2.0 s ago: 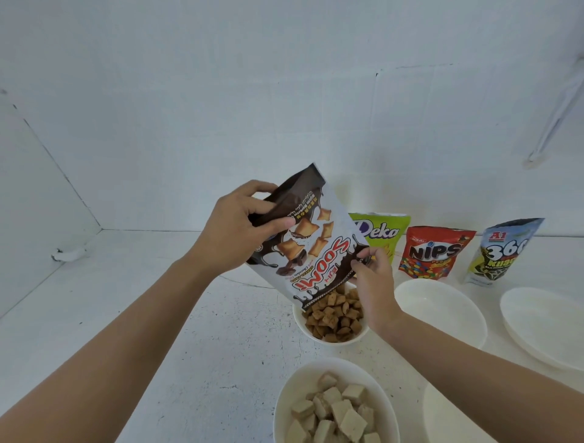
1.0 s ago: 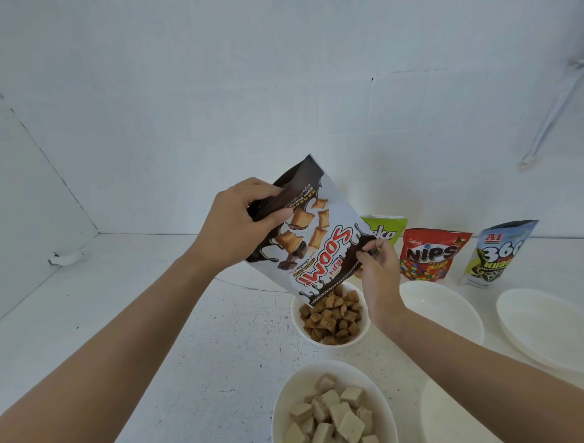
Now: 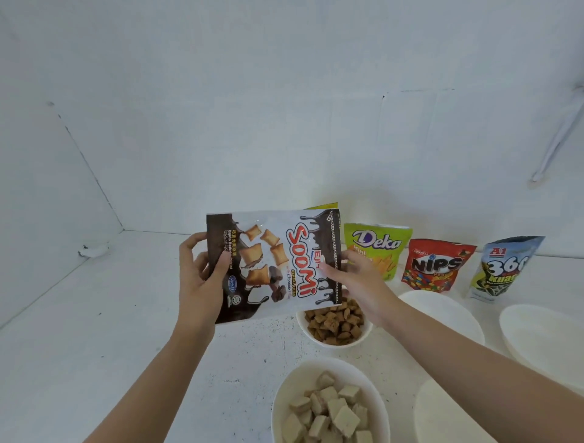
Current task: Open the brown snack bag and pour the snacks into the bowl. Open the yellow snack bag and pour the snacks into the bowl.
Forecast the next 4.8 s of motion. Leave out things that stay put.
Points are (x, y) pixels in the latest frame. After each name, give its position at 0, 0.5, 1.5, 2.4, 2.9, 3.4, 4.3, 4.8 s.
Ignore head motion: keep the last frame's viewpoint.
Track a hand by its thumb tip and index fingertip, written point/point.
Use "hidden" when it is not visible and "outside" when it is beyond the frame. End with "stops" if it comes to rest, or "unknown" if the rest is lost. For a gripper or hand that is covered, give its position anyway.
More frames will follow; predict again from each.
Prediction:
brown and white Soomi snack bag: (274, 263) (190, 290) outside outside outside hidden hidden hidden
yellow Nabati snack bag: (327, 206) (327, 206) (327, 206) (327, 206) (327, 206) (327, 206) (302, 236) (278, 244)
left hand: (225, 251)/(211, 235) (128, 317)/(88, 300) outside outside outside (205, 395)/(191, 425) (287, 222)/(285, 206) (256, 222)/(260, 220)
right hand: (321, 266)/(324, 259) (241, 250)/(245, 250) outside outside outside (282, 350)/(305, 377) (317, 211)/(309, 198) (293, 214)/(292, 219)

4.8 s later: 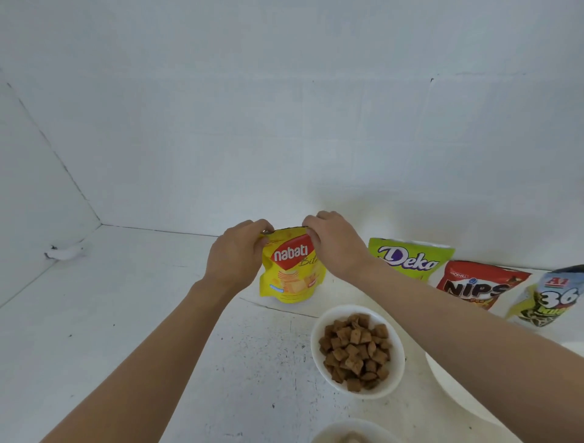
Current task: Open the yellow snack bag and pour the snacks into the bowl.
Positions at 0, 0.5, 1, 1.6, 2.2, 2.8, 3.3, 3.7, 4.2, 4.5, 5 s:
yellow Nabati snack bag: (292, 265) (240, 326) (238, 347) (237, 351) (235, 354) (239, 360) (241, 361) (226, 341) (228, 337) (232, 340) (240, 332)
left hand: (264, 236)/(269, 232) (183, 297)/(186, 305) (208, 317)/(217, 330) (223, 323)/(228, 334) (222, 321)/(223, 334) (221, 327)/(226, 335) (213, 328)/(206, 343) (203, 313)/(192, 331) (166, 303)/(166, 307) (190, 305)/(182, 310) (195, 305)/(188, 310)
right hand: (311, 227)/(308, 232) (229, 282)/(226, 280) (231, 322)/(230, 318) (240, 325)/(235, 318) (233, 324)/(235, 323) (229, 320)/(227, 325) (243, 318)/(238, 325) (243, 330)/(242, 326) (245, 319)/(239, 323) (235, 331)/(234, 333) (232, 335)/(235, 318)

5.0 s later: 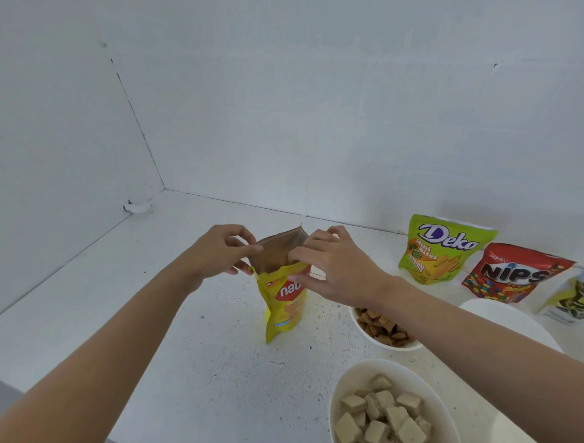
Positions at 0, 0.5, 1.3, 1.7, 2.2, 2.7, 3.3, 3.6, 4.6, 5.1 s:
yellow Nabati snack bag: (282, 289) (273, 286) (277, 289) (263, 237) (366, 253) (491, 352) (533, 423) (552, 440) outside outside
left hand: (260, 247)/(253, 251) (243, 240)/(245, 241) (251, 283)/(254, 280) (225, 250)/(232, 238) (286, 257)/(273, 244) (376, 317)/(381, 298) (449, 359)/(448, 341) (477, 367)/(490, 358) (549, 371)/(557, 353) (558, 372)/(562, 351)
right hand: (291, 272)/(292, 261) (283, 276)/(285, 268) (236, 244)/(230, 241) (255, 166)/(249, 160) (415, 162)/(417, 165) (575, 292)/(575, 269) outside outside outside outside

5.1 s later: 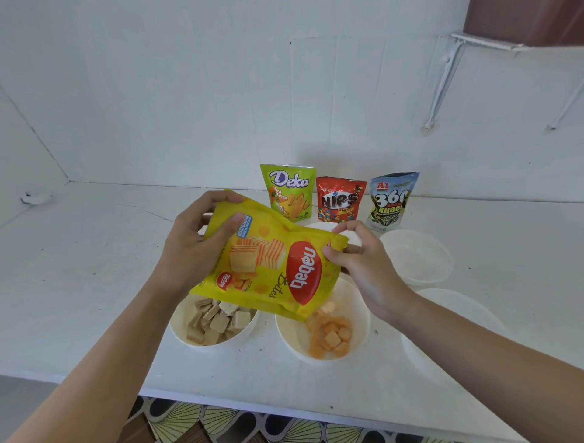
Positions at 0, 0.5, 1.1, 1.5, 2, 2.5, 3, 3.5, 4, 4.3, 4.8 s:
yellow Nabati snack bag: (270, 258) (273, 268) (275, 245) (282, 264) (267, 241) (275, 254) (277, 249) (275, 218) (284, 242) (290, 217) (299, 215)
left hand: (239, 212)/(241, 200) (253, 224)/(253, 209) (245, 201)/(240, 183) (265, 212)/(273, 195) (228, 191)/(232, 174) (253, 202)/(263, 181) (260, 198)/(268, 175) (260, 182)/(262, 147) (285, 206)/(291, 177) (297, 175)/(309, 145) (313, 175)/(326, 140)
right hand: (322, 248)/(330, 235) (323, 262)/(331, 249) (333, 235)/(338, 220) (334, 265)/(338, 248) (328, 231)/(334, 218) (332, 249)/(338, 240) (336, 244)/(344, 234) (341, 221)/(350, 208) (342, 232)/(341, 238) (337, 217)/(331, 213) (343, 219)/(340, 216)

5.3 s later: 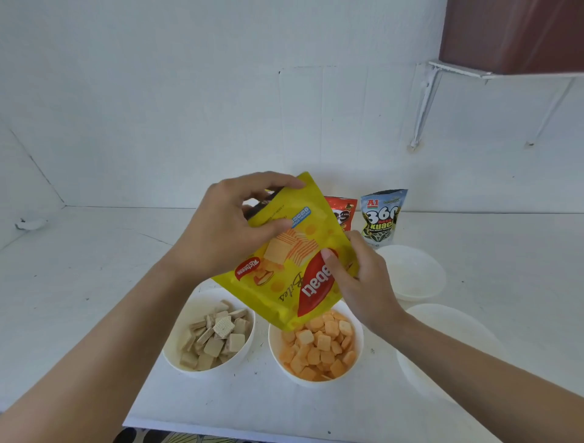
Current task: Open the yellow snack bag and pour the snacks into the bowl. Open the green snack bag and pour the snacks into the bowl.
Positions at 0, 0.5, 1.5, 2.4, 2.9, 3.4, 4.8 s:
yellow Nabati snack bag: (287, 254) (255, 272) outside outside outside outside hidden
green Deka snack bag: (282, 207) (282, 207) (282, 207) hidden hidden hidden (277, 187)
left hand: (293, 219)/(302, 185) (198, 251)/(183, 233) outside outside outside outside (272, 194)/(271, 185)
right hand: (325, 245)/(327, 240) (293, 269)/(298, 255) outside outside outside outside (298, 188)/(297, 183)

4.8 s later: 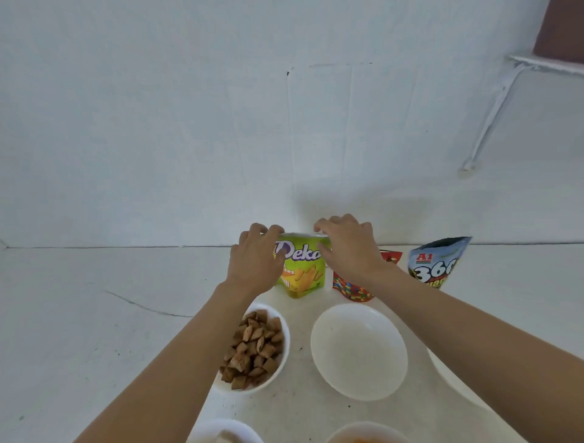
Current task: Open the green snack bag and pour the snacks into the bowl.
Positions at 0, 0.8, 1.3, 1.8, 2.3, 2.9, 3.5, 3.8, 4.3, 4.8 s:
green Deka snack bag: (300, 263) (134, 280) outside outside outside outside outside outside outside outside
left hand: (283, 247)/(280, 231) (130, 236)/(139, 233) outside outside/(0, 426) (18, 417)/(14, 428) (20, 421)/(16, 434) outside/(16, 440) (7, 433)/(25, 421) outside/(31, 424) outside/(40, 422)
right hand: (320, 239)/(317, 230) (208, 224)/(201, 221) (52, 359)/(36, 360) (60, 398)/(47, 400) (36, 413)/(37, 408) (46, 407)/(39, 414) outside outside outside outside

